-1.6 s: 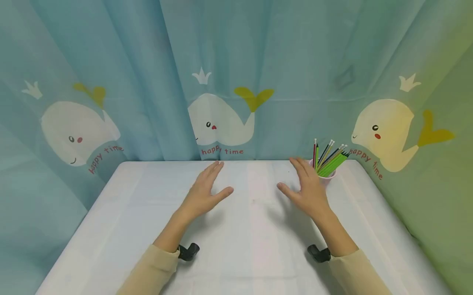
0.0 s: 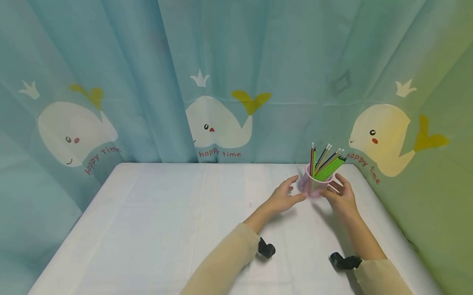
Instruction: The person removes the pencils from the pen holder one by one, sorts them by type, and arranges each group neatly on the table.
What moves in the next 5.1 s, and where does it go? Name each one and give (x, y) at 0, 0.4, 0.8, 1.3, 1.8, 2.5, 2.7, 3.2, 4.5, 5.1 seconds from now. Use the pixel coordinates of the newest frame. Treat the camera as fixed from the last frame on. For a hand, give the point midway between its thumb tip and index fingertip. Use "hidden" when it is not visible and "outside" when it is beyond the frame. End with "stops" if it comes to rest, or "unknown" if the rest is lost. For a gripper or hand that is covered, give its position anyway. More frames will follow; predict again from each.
pink pen holder: (316, 184) (315, 183) (316, 182) (315, 184) (311, 188) (299, 194) (294, 195) (284, 199) (256, 206) (244, 209)
left hand: (302, 185) (308, 181) (313, 181) (310, 182) (304, 184) (292, 187) (287, 188) (278, 192) (248, 200) (235, 206)
right hand: (330, 182) (327, 180) (326, 182) (323, 183) (318, 187) (306, 193) (302, 194) (293, 196) (264, 203) (252, 207)

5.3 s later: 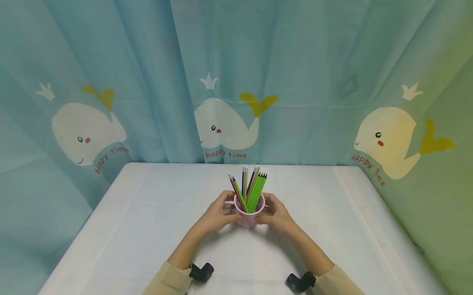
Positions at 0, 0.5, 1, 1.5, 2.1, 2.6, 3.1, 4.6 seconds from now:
green pencil: hidden hidden hidden (252, 194) hidden (289, 172) (291, 186) (282, 207)
right hand: (256, 209) (254, 210) (259, 194) (259, 193) (277, 175) (291, 167) (291, 176) (277, 196)

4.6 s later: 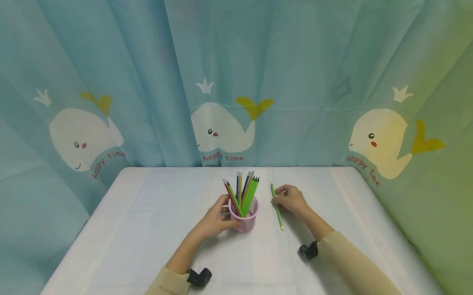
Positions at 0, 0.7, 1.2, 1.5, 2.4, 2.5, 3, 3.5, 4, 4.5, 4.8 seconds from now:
green pencil: hidden hidden hidden hidden hidden (252, 197) (255, 196) (260, 191) (265, 187) (270, 184) (273, 182)
right hand: (275, 197) (274, 198) (275, 194) (270, 192) (254, 196) (254, 196) (257, 194) (264, 187) (269, 180) (274, 177) (277, 176)

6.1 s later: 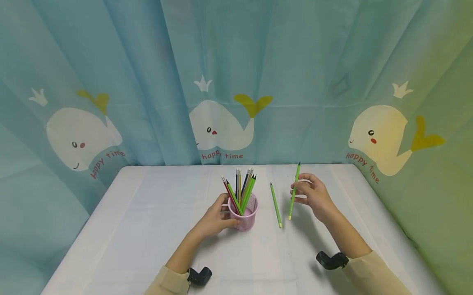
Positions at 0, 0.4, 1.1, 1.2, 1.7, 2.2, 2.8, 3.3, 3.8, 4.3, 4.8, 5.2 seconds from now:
green pencil: (295, 190) (293, 194) (289, 199) (289, 200) (284, 201) (282, 204) stops
right hand: (296, 181) (294, 185) (290, 189) (288, 189) (282, 191) (280, 194) (279, 196) (277, 185) (260, 187) (250, 193) (254, 192) (260, 187)

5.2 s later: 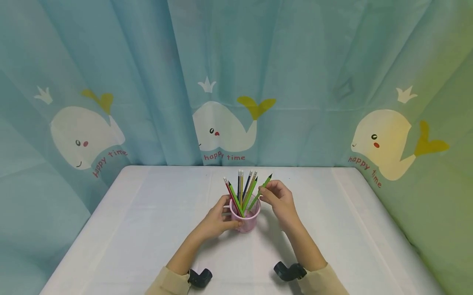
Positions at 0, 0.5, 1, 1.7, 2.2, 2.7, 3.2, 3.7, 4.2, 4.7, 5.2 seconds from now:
green pencil: (259, 193) (277, 186) hidden (291, 191) (292, 194) (291, 201) (291, 207) (288, 209) (285, 210) (287, 220) (287, 220)
right hand: (262, 189) (276, 182) (288, 176) (291, 178) (291, 185) (288, 189) (286, 195) (284, 197) (283, 198) (282, 193) (268, 188)

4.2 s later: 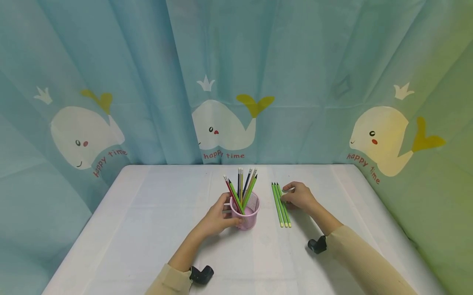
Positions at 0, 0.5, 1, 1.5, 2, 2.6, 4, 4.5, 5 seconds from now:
green pencil: hidden hidden hidden (250, 194) (252, 195) (253, 193) (274, 180) (282, 183) (291, 187)
right hand: (283, 195) (282, 191) (267, 186) (253, 189) (254, 192) (255, 189) (278, 173) (286, 171) (293, 174)

